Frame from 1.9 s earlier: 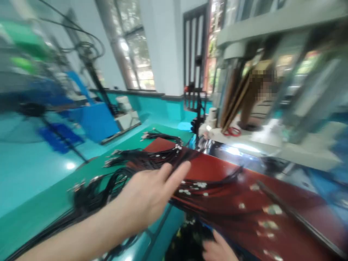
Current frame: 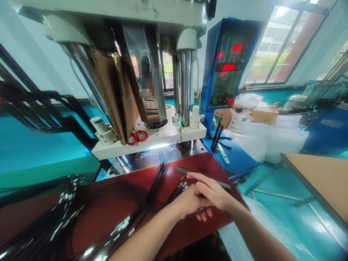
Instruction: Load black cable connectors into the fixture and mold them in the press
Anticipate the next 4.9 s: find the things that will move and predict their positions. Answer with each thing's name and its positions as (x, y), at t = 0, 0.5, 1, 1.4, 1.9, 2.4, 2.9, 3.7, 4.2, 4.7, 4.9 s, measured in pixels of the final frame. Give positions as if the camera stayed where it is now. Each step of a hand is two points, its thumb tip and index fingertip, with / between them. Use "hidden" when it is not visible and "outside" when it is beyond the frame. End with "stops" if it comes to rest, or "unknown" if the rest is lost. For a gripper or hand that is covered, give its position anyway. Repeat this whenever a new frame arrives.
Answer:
black cable bunch with metal connectors: (198, 209) (199, 189) (194, 195) (199, 190) (200, 192) (197, 187) (194, 194) (198, 189) stops
left hand: (216, 202)/(214, 208) (210, 191)/(205, 193) (204, 188)/(205, 194) (207, 195)/(203, 197) (204, 196)/(203, 199) (207, 193)/(203, 193) (200, 182)/(203, 190) (204, 192)/(201, 193) (205, 192)/(201, 198) (204, 191)/(202, 196) (206, 188)/(203, 195)
right hand: (196, 182)/(188, 175) (205, 168)/(197, 170) (220, 198)/(215, 195) (215, 186)/(208, 180) (210, 186)/(205, 178) (211, 186)/(207, 178) (213, 187)/(208, 179) (212, 187)/(207, 180) (212, 188)/(207, 180) stops

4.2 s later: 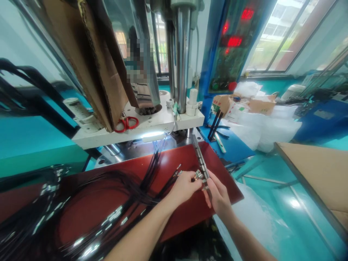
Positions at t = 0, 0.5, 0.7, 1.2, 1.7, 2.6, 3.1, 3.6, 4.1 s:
black cable bunch with metal connectors: (195, 178) (194, 177) (194, 176) (191, 174) (189, 175) (184, 173) (186, 176) (184, 179) (184, 180)
metal fixture bar: (202, 164) (199, 163) (200, 163) (202, 165) (197, 165) (197, 167) (195, 165) (198, 166) (195, 165)
left hand: (201, 181)/(197, 187) (201, 180)/(198, 185) (202, 177)/(199, 184) (201, 176)/(196, 180) (199, 178)/(195, 182) (193, 167)/(190, 172) (196, 171)/(193, 173) (187, 161)/(184, 167) (189, 166)/(185, 171)
right hand: (208, 177)/(203, 169) (205, 177)/(201, 168) (206, 176)/(201, 168) (208, 177)/(203, 169) (203, 178)/(198, 170) (204, 179)/(199, 171) (201, 181)/(197, 170) (205, 178)/(199, 170) (204, 180)/(198, 172)

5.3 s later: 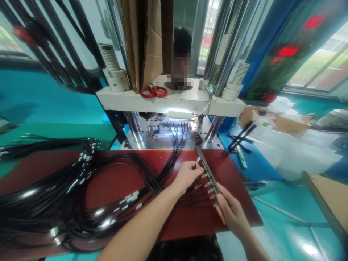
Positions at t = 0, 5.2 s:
metal fixture bar: (209, 174) (220, 191)
black cable bunch with metal connectors: (173, 156) (198, 157)
left hand: (205, 168)/(199, 172) (208, 151)/(210, 159)

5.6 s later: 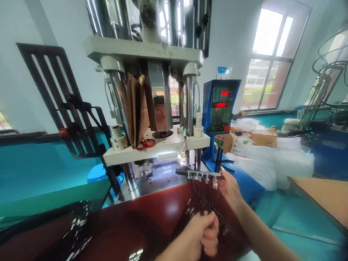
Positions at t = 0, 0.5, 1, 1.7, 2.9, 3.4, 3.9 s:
black cable bunch with metal connectors: (193, 210) (193, 210) (193, 210) (193, 210) (193, 210) (171, 225) (152, 237)
black cable bunch with metal connectors: (204, 207) (173, 197) (205, 188) (203, 185) (8, 180) (22, 198) (34, 213)
metal fixture bar: (200, 173) (220, 191) (222, 201) stops
left hand: (218, 216)/(215, 230) (186, 190)/(187, 203) (207, 189)/(207, 193) (206, 189)/(206, 189) outside unknown
right hand: (221, 171)/(221, 172) (239, 192)/(241, 193) (237, 210)/(230, 205) (270, 195)/(268, 188) unknown

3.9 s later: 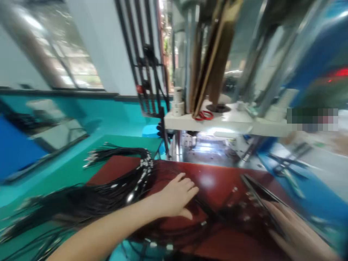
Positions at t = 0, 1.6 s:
black cable bunch with metal connectors: (220, 215) (207, 143)
left hand: (196, 219)/(199, 192) (198, 153)/(195, 155)

